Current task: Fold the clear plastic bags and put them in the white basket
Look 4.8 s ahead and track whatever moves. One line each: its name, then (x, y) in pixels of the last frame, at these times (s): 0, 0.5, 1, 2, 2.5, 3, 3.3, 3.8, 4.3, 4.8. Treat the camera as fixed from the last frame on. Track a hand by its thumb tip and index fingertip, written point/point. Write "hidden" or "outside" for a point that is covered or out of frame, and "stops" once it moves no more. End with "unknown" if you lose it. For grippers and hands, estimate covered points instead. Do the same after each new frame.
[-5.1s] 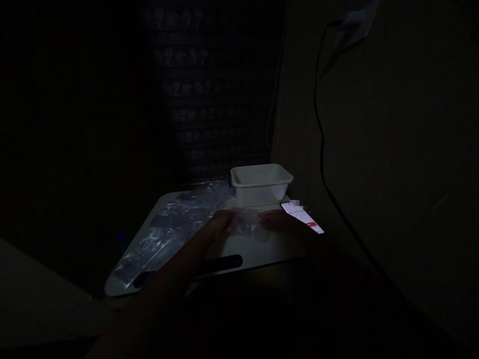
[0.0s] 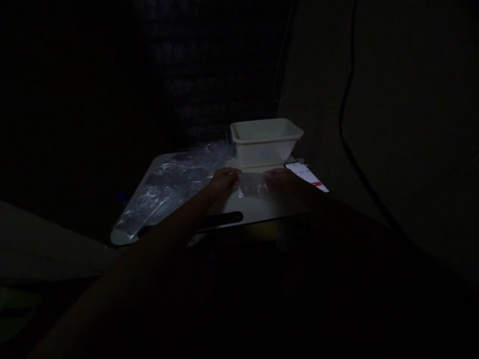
left hand: (237, 177)/(240, 173) (237, 176)/(241, 172) (237, 177)/(240, 170) (243, 191)/(245, 182) (241, 189)/(238, 178) (243, 192)/(241, 182) (244, 193)/(239, 181) unknown
right hand: (267, 184)/(262, 179) (267, 180)/(264, 179) (266, 176)/(264, 174) (273, 174)/(270, 169) (275, 168)/(271, 165) (243, 190)/(241, 179) (246, 192)/(246, 181) (267, 191)/(261, 186) (273, 175)/(275, 167) (244, 190)/(243, 181)

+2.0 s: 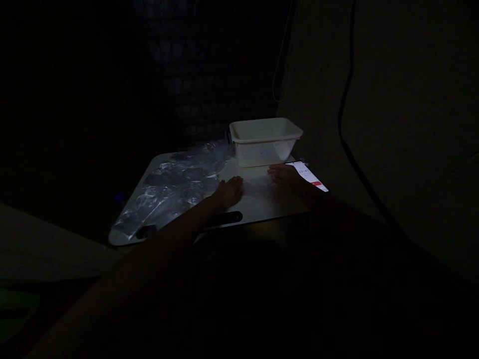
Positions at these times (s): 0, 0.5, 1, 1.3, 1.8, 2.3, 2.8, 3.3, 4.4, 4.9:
right hand: (272, 174)/(269, 169) (274, 167)/(270, 165) (242, 189)/(240, 179) (245, 191)/(245, 180) (266, 191)/(260, 185) (273, 175)/(275, 167) (243, 190)/(243, 180) (264, 189)/(258, 184) (248, 187)/(248, 177) (263, 187)/(258, 181)

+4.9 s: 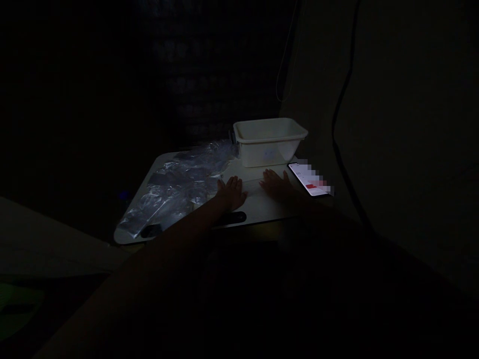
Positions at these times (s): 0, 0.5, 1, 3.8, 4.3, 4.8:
clear plastic bag: (254, 185) (256, 185) (255, 186) (249, 172) (250, 181) (248, 185)
right hand: (266, 188)/(261, 182) (271, 187)/(265, 180) (272, 183)/(268, 181) (254, 174)/(255, 174) (255, 176)/(253, 173) (265, 168)/(259, 165)

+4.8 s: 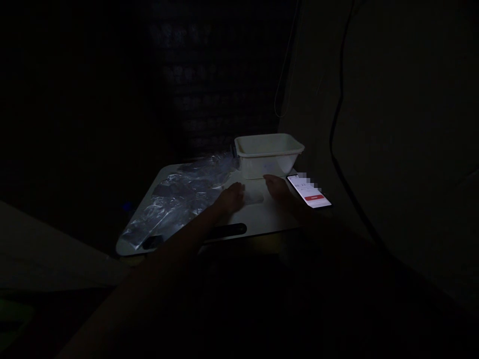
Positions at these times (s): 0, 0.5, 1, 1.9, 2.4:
right hand: (265, 180)/(260, 177) (247, 200)/(245, 191) stops

